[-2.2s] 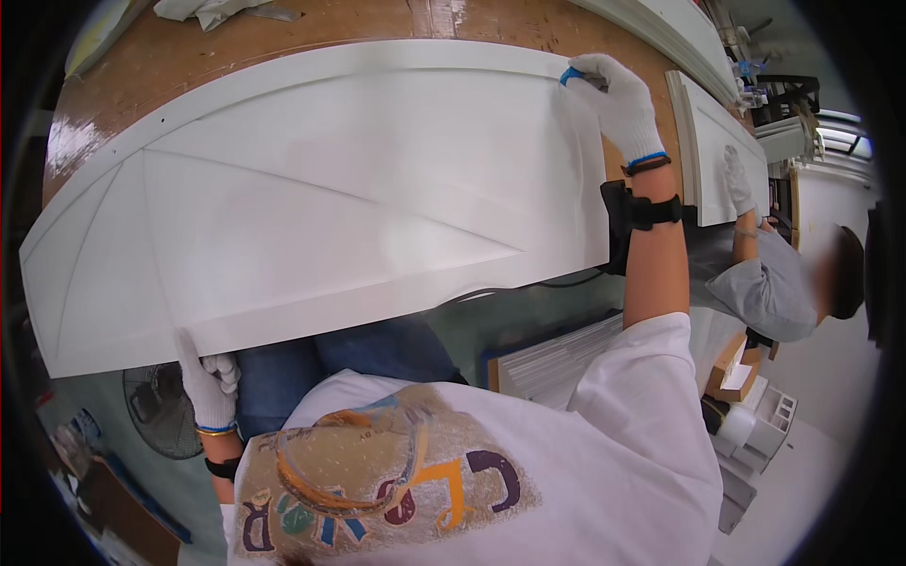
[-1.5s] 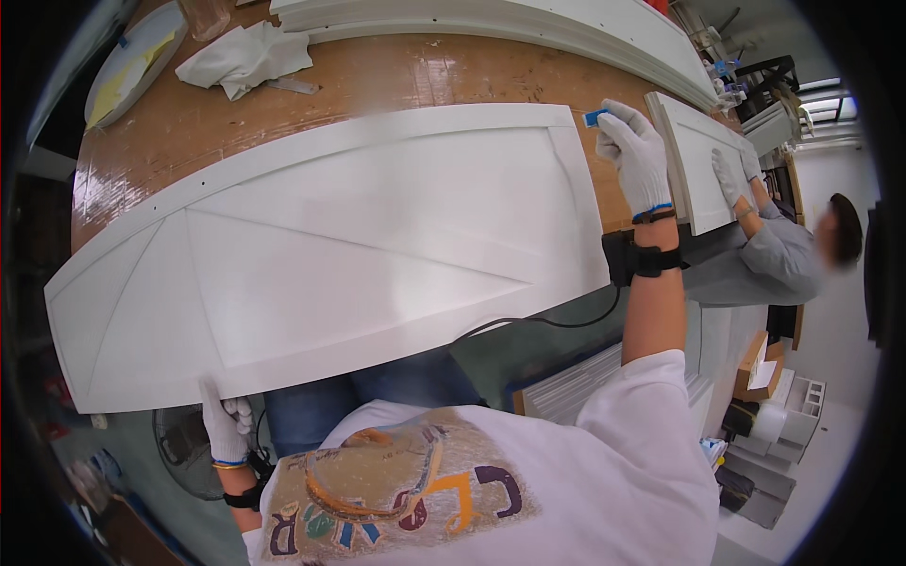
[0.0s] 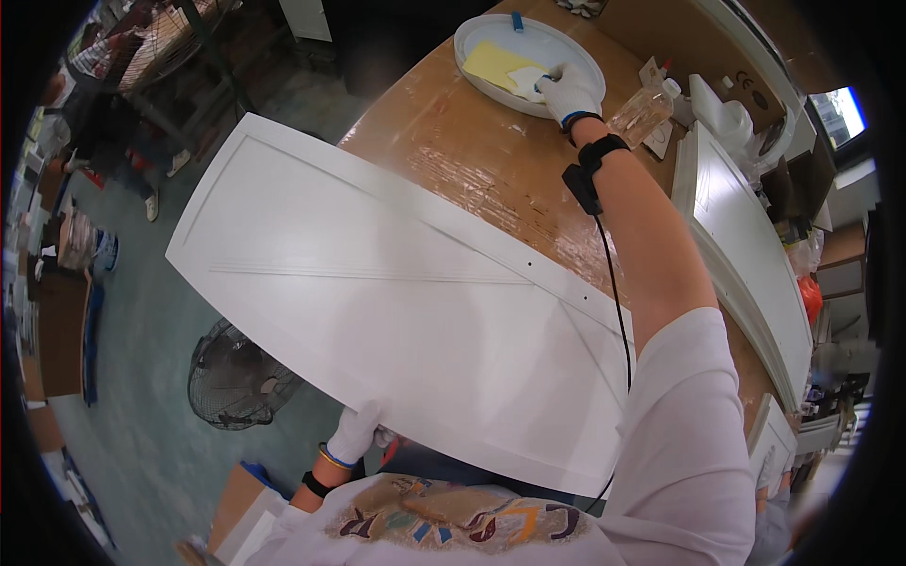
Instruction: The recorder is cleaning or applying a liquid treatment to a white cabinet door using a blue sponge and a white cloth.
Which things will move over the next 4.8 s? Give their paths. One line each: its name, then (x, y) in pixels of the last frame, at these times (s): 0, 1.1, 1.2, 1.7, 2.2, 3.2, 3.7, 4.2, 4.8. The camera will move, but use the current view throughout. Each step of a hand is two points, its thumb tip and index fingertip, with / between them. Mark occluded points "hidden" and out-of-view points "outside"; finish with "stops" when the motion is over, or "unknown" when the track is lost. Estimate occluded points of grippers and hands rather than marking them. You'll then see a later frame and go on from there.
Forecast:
white cabinet door: (418, 318) (494, 346) (501, 353) (525, 353) (538, 359) (536, 363) stops
thin metal scraper blade: (625, 244) (625, 244) (626, 242) (700, 431) (679, 486) stops
left hand: (372, 396)/(389, 418) (344, 358)/(359, 381) (342, 358)/(358, 386) (379, 371)/(390, 398) (389, 378)/(409, 390) (388, 376)/(398, 399) (389, 379)/(398, 396) stops
right hand: (540, 82)/(554, 76) (636, 256)/(635, 250) (638, 262)/(637, 257) (692, 453)/(697, 440) (669, 497)/(679, 487) (663, 505)/(670, 497) (664, 506)/(669, 497) (666, 503)/(667, 496) (671, 500)/(676, 494)

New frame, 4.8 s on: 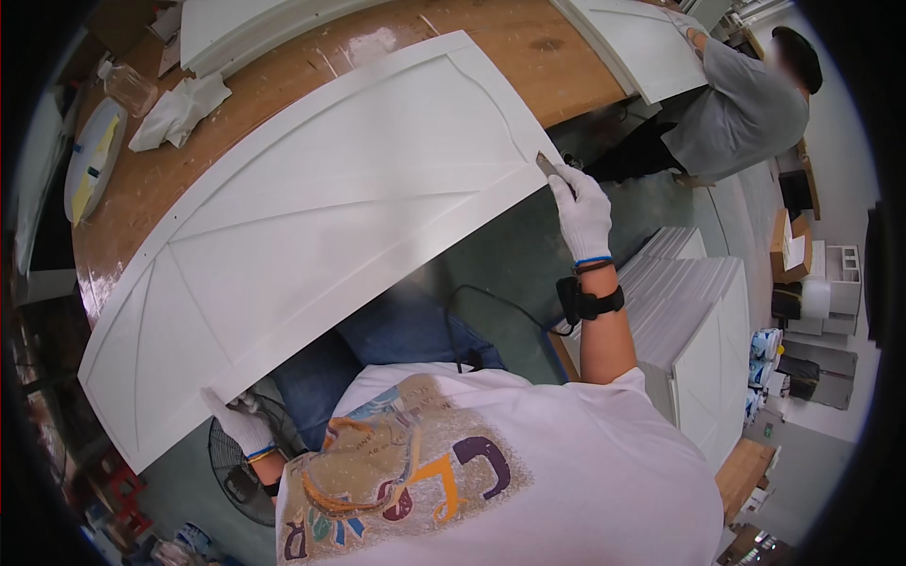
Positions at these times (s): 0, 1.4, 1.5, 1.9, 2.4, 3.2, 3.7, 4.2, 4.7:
thin metal scraper blade: (548, 167) (547, 160) (548, 159) (552, 159) (547, 159) (565, 139) (541, 134) (531, 137) (517, 177)
left hand: (203, 388)/(222, 385) (201, 390)/(224, 399) (201, 390)/(225, 400) (203, 390)/(218, 387) (204, 390)/(221, 389) (201, 390)/(220, 392) (198, 391)/(216, 391) (205, 382)/(219, 371) (187, 392)/(197, 378)
right hand: (558, 177)/(562, 166) (550, 172)/(553, 159) (551, 173)/(554, 158) (553, 170)/(554, 157) (551, 173)/(553, 158) (572, 153)/(572, 134) (554, 138)/(545, 127) (544, 141)/(535, 130) (528, 169)/(522, 169)

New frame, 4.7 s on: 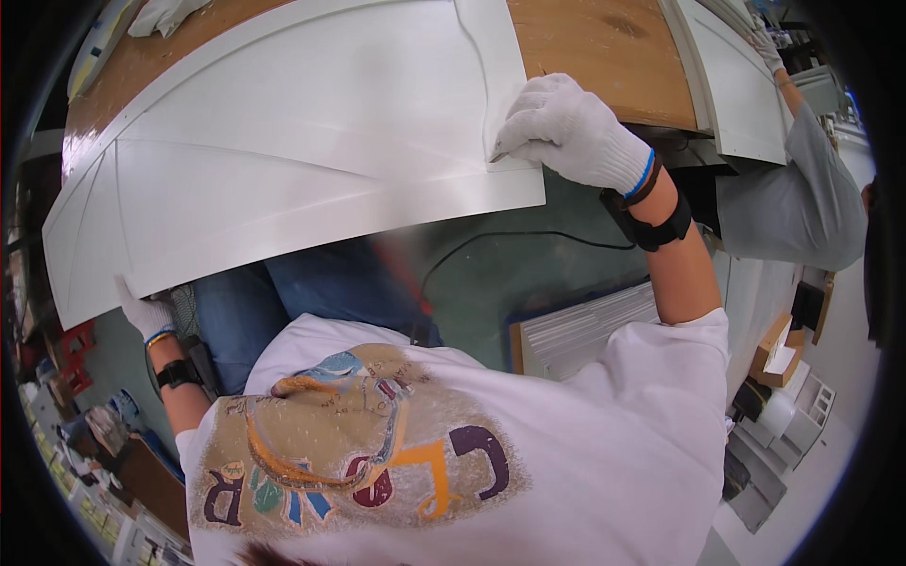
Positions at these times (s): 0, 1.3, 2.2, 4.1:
white cabinet door: (234, 167) hidden (217, 180) (217, 173)
thin metal scraper blade: (497, 156) (502, 174) (504, 169) (501, 6)
right hand: (518, 151)/(508, 148) (517, 156)/(506, 159) (526, 155)/(515, 158) outside

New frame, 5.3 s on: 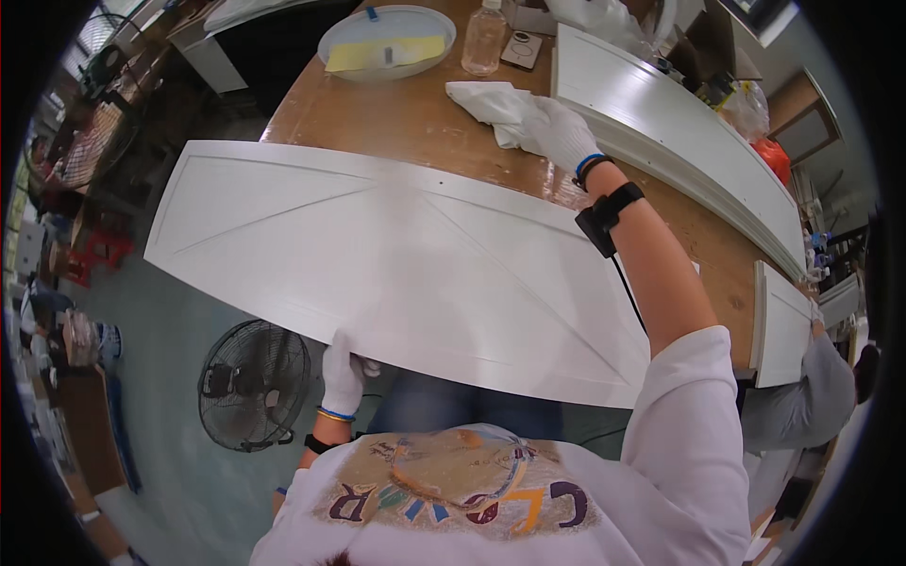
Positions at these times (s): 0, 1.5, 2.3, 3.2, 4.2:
white cabinet door: (396, 269) (412, 264) (427, 273) (455, 278) (453, 277)
white cloth: (495, 109) (292, 271) (665, 391) (675, 281) (580, 298)
left hand: (333, 333)/(359, 342) (357, 331)/(363, 318) (355, 337)/(374, 339) (347, 325)/(362, 321) (346, 326)/(358, 319)
right hand: (526, 130)/(533, 107) (270, 309)/(249, 271) (662, 413)/(668, 395) (670, 295)/(674, 285) (573, 299)/(566, 288)

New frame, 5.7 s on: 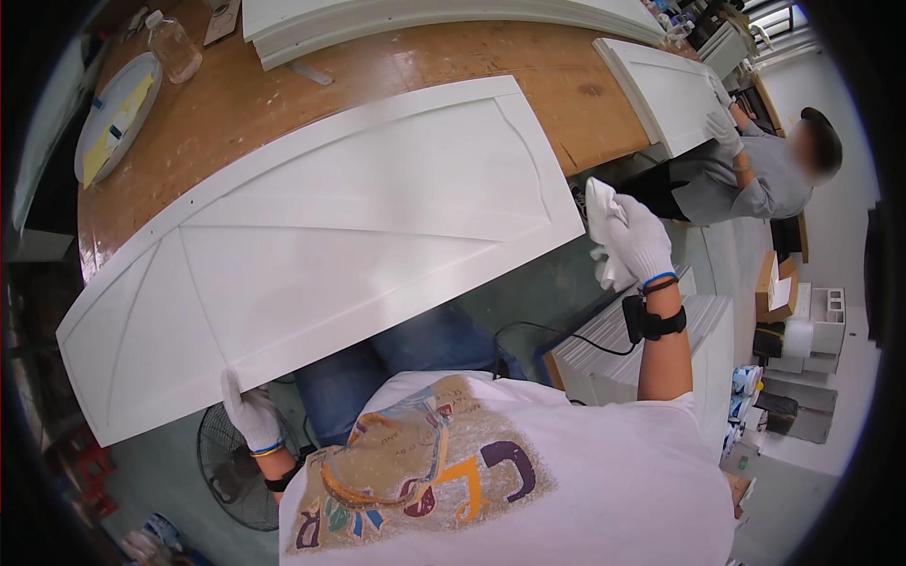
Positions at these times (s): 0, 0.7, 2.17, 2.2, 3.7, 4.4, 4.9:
white cabinet door: (290, 262) (279, 257) (228, 287) (230, 285) (218, 297) stops
white cloth: (606, 226) (528, 103) (222, 126) stops
left hand: (225, 377)/(230, 362) (224, 372)/(230, 358) (265, 367)/(253, 350) (265, 365)/(254, 349) (298, 371)/(293, 351) stops
right hand: (616, 218)/(616, 203) (545, 117)/(534, 102) (199, 104)/(187, 87) (186, 112)/(175, 95) (131, 98)/(135, 85) (124, 115)/(128, 103) (126, 110)/(130, 100)

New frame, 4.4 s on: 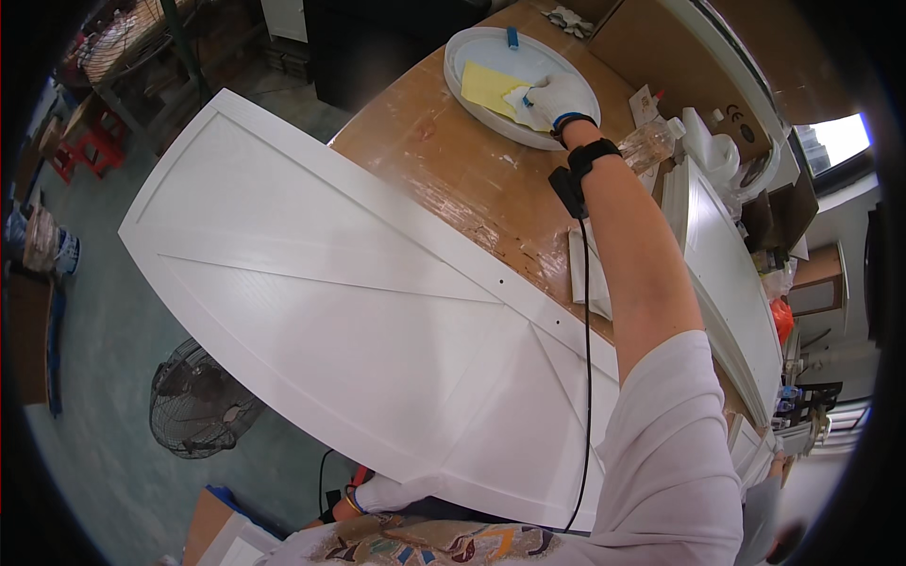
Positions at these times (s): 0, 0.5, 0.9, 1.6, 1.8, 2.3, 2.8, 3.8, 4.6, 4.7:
white cabinet door: (418, 342) (415, 343) (417, 339) (490, 385) (510, 393) (536, 405) (529, 403) (520, 409) (513, 411) (513, 412)
small blue sponge: (528, 100) (531, 101) (558, 93) (741, 493) (730, 547) (692, 485) (687, 464) (682, 461) stops
left hand: (438, 483)/(437, 459) (436, 482)/(437, 457) (434, 475)/(435, 449) (407, 436)/(417, 446) (422, 446)/(420, 463) (442, 458)/(433, 490) (436, 463)/(430, 492) (421, 465)/(421, 495) stops
right hand: (531, 97)/(539, 91) (535, 96)/(542, 92) (556, 91)/(559, 92) (746, 491)/(746, 470) (736, 553)/(740, 538) (690, 488)/(695, 476) (681, 463)/(688, 452) (680, 465)/(687, 456) stops

